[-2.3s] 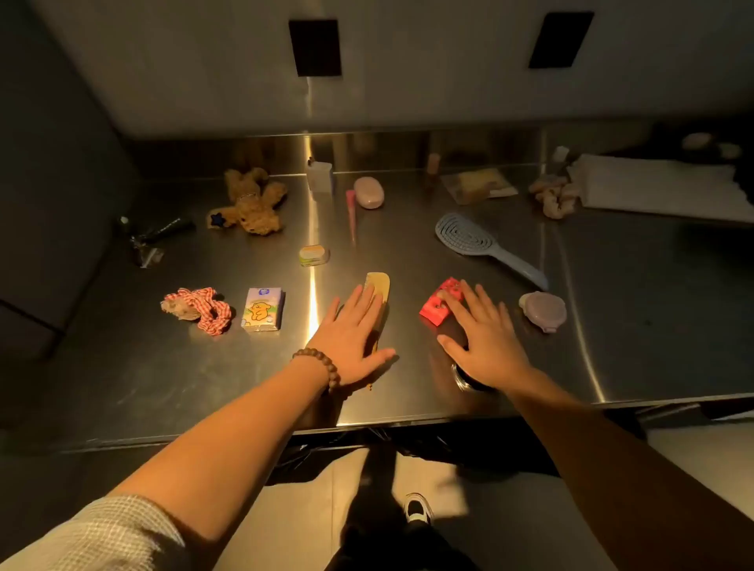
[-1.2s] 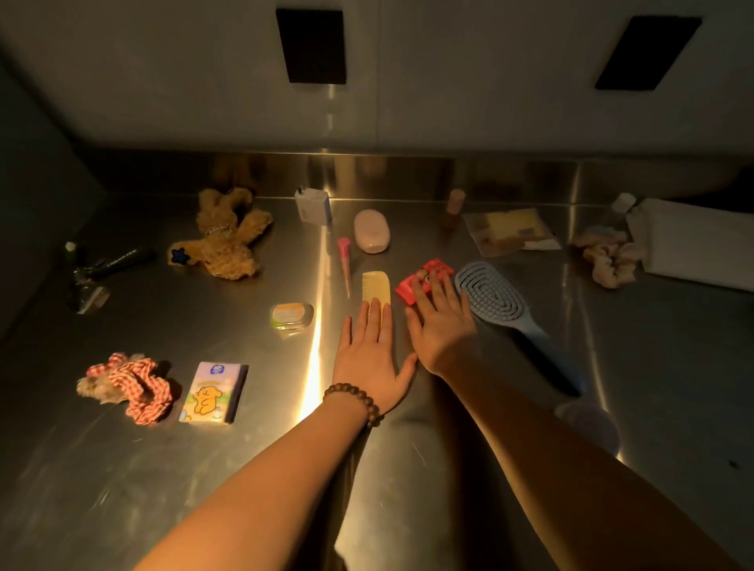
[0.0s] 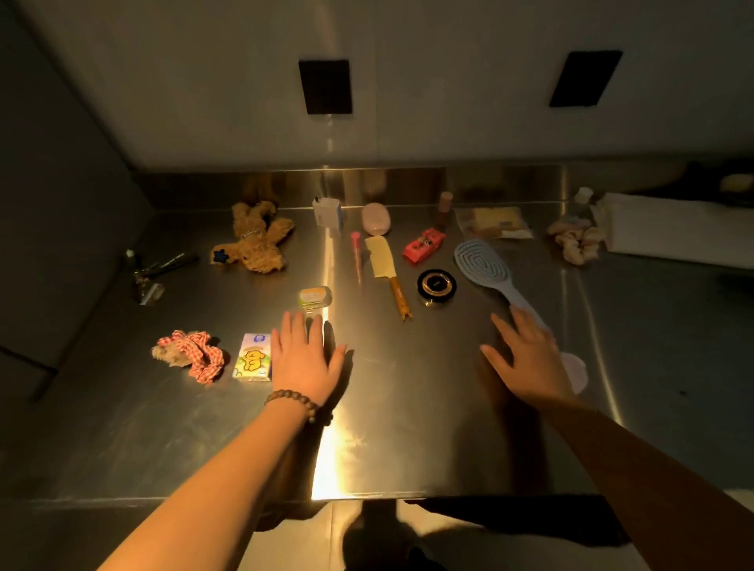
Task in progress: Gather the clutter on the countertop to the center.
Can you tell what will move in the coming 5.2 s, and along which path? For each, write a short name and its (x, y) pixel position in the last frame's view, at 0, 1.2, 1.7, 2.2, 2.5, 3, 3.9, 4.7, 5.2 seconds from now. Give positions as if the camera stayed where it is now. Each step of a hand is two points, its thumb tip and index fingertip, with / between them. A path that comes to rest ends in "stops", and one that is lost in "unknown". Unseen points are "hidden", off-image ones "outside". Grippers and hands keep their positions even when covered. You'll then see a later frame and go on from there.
cartoon tissue pack: (254, 357) (333, 312) (359, 284) (389, 225) (402, 224) (411, 215) (394, 225) stops
round pale pink case: (571, 372) (402, 316) (401, 275) (408, 209) (416, 205) (429, 191) (429, 191) hidden hidden
blue hairbrush: (497, 277) (497, 277) (497, 277) (497, 277) (497, 277) (497, 277) (459, 214) (440, 207) (439, 206)
small clear case with orange label: (315, 297) (314, 292) (332, 272) (333, 275) stops
left hand: (342, 339)/(317, 313) (347, 318)/(325, 284) (365, 287)/(355, 262) (391, 229)/(384, 206) (406, 224)/(398, 205) (425, 217)/(411, 197) (423, 238)/(423, 222) (447, 241)/(442, 216) (532, 248)/(516, 216)
right hand: (485, 345)/(495, 314) (393, 326)/(399, 292) (391, 292)/(404, 260) (404, 225)/(409, 198) (409, 226)/(415, 203) (441, 222)/(451, 196) (458, 229)/(465, 190) (473, 247)/(473, 207) (567, 270)/(584, 235)

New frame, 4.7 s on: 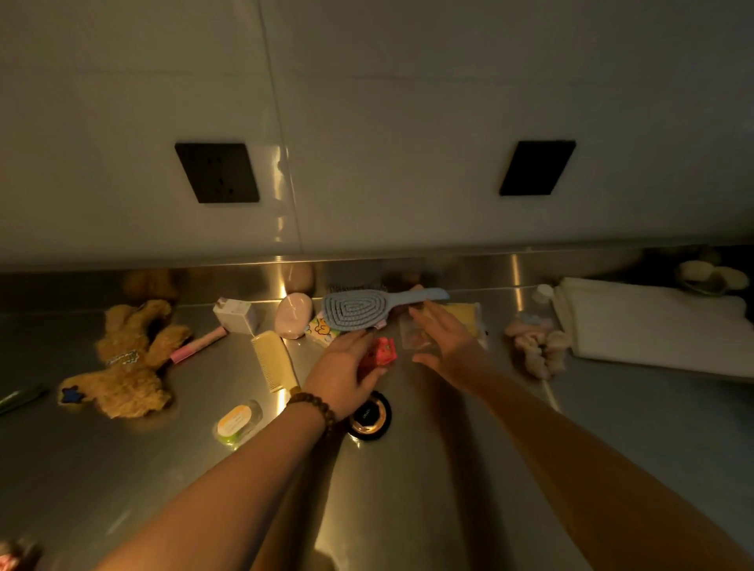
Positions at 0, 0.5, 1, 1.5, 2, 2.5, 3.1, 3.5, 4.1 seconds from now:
small clear case with orange label: (237, 421) (237, 421) (237, 421) (237, 421) (237, 421) (237, 421) (237, 421) (231, 427) (224, 381)
small clear bottle with white cap: (541, 300) (541, 300) (536, 303) (498, 280) (338, 342) (322, 355) stops
pale pink scrunchie: (537, 346) (537, 346) (546, 350) (527, 322) (409, 324) (382, 336) (398, 337) stops
red gingham scrunchie: (14, 556) (14, 556) (14, 556) (14, 556) (14, 556) (14, 556) (14, 556) outside (110, 408)
left hand: (384, 367)/(377, 330) (489, 382)/(467, 332) (558, 315)/(517, 281) (508, 287)/(498, 277) (350, 347)/(336, 343) (332, 359)/(311, 337) (232, 427)/(206, 412) (60, 564)/outside (112, 420)/(81, 388)
right hand: (418, 365)/(417, 315) (532, 407)/(549, 359) (531, 352)/(549, 314) (530, 332)/(529, 305) (411, 331)/(411, 302) (389, 341)/(385, 304) (313, 395)/(297, 347) (223, 448)/(199, 402) (200, 402)/(207, 366)

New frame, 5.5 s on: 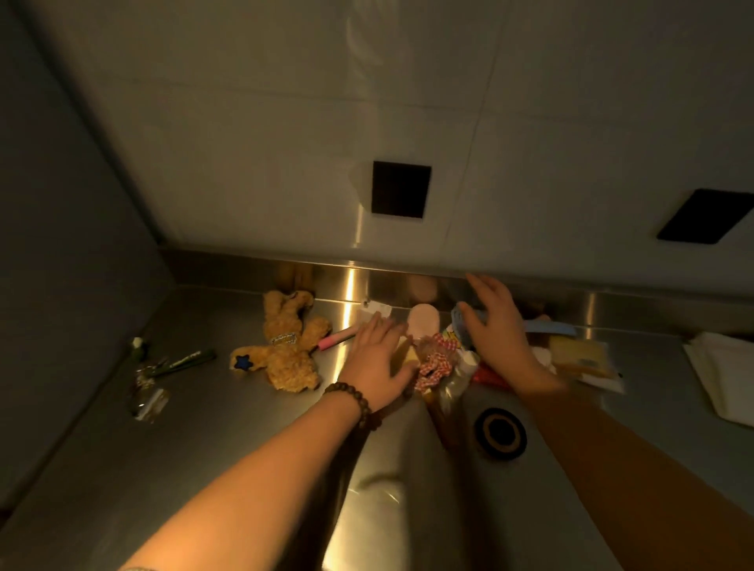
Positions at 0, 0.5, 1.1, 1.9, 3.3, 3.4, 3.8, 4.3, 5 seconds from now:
pink lip gloss tube: (337, 338) (337, 338) (337, 338) (337, 338) (337, 338) (338, 334) (341, 317) (439, 286) (636, 355)
brown plush toy: (285, 344) (284, 337) (290, 335) (469, 285) (537, 355) stops
keys with dark green strap: (153, 377) (179, 359) (195, 374) (370, 301) (454, 328) stops
left hand: (415, 358)/(405, 319) (202, 386)/(172, 352) (185, 377)/(183, 372) (370, 300)/(365, 294) (398, 302)/(393, 289) (356, 307)/(349, 292) (327, 323)/(330, 321) (442, 291)/(443, 272) (634, 365)/(639, 349)
right hand: (462, 303)/(467, 274) (264, 382)/(269, 322) (270, 374)/(272, 347) (463, 311)/(477, 274) (484, 338)/(487, 320) (473, 335)/(477, 317) (465, 343)/(470, 325) (450, 324)/(468, 286) (623, 378)/(624, 358)

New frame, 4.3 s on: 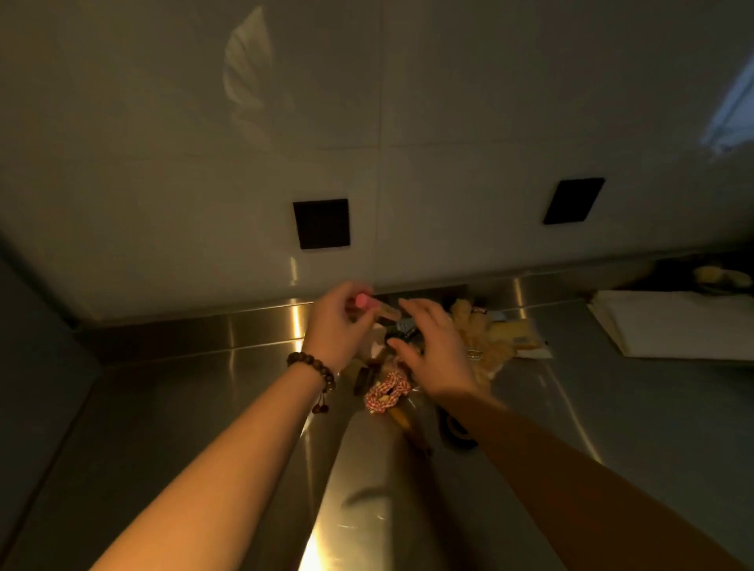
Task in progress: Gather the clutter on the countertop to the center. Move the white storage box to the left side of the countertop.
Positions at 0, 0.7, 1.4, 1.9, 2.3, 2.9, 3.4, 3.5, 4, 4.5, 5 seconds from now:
pink lip gloss tube: (375, 305) (553, 323) (523, 342) (530, 356) stops
left hand: (379, 308)/(376, 292) (549, 332)/(549, 318) (530, 354)/(518, 325) (545, 369)/(511, 339) (624, 453)/(564, 411) outside outside outside outside outside outside
right hand: (393, 336)/(401, 299) (545, 345)/(541, 328) (521, 359)/(516, 338) (559, 360)/(549, 342) (659, 444)/(652, 408) outside outside outside outside outside outside

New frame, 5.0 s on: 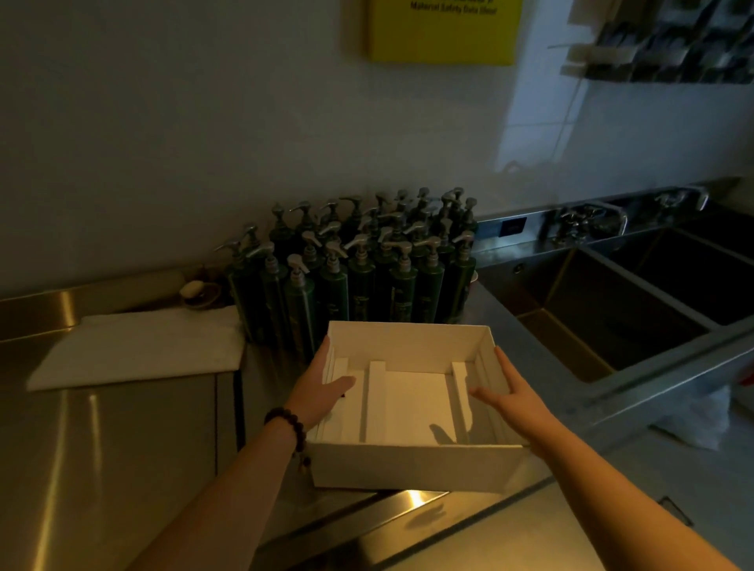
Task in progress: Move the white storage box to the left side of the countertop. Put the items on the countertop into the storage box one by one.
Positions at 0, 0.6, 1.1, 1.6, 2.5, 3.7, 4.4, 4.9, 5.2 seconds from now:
white storage box: (412, 403) (283, 446) outside outside outside outside outside stops
left hand: (353, 376)/(328, 336) (185, 462)/(122, 428) outside unknown
right hand: (466, 383)/(495, 342) (339, 400)/(352, 339) outside outside outside outside outside outside outside

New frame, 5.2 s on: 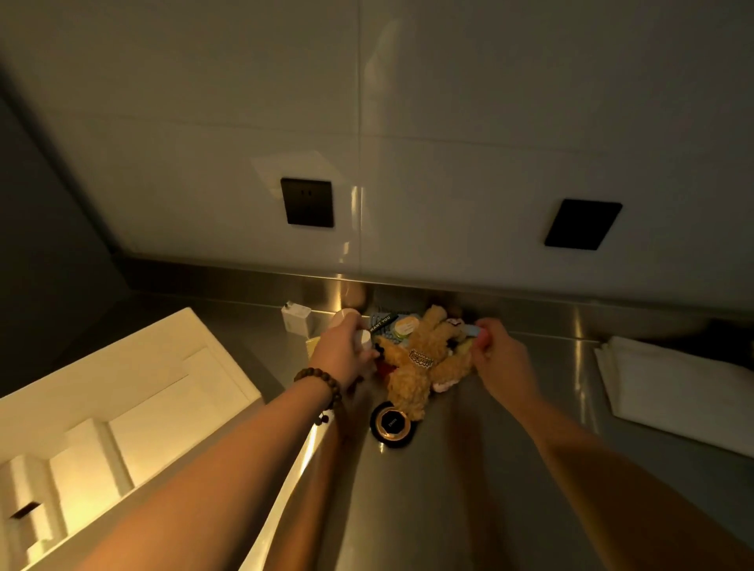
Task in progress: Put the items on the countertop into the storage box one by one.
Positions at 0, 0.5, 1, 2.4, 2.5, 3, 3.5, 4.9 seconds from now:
pink lip gloss tube: (482, 340) (275, 309) (161, 344) (115, 367) (118, 372) (156, 371) stops
small clear bottle with white cap: (363, 344) (207, 332) (122, 380) (178, 367) stops
left hand: (376, 349)/(368, 327) (224, 328)/(206, 302) (133, 380)/(127, 361) (128, 364)/(126, 367) (126, 367)/(129, 374) (162, 374)/(160, 376) (154, 373)/(146, 377) (395, 411)/(379, 355)
right hand: (477, 337)/(473, 328) (269, 315)/(262, 301) (161, 346)/(149, 334) (144, 346)/(136, 322) (165, 340)/(160, 313) (221, 333)/(225, 304) (233, 333)/(235, 308) (411, 394)/(412, 350)

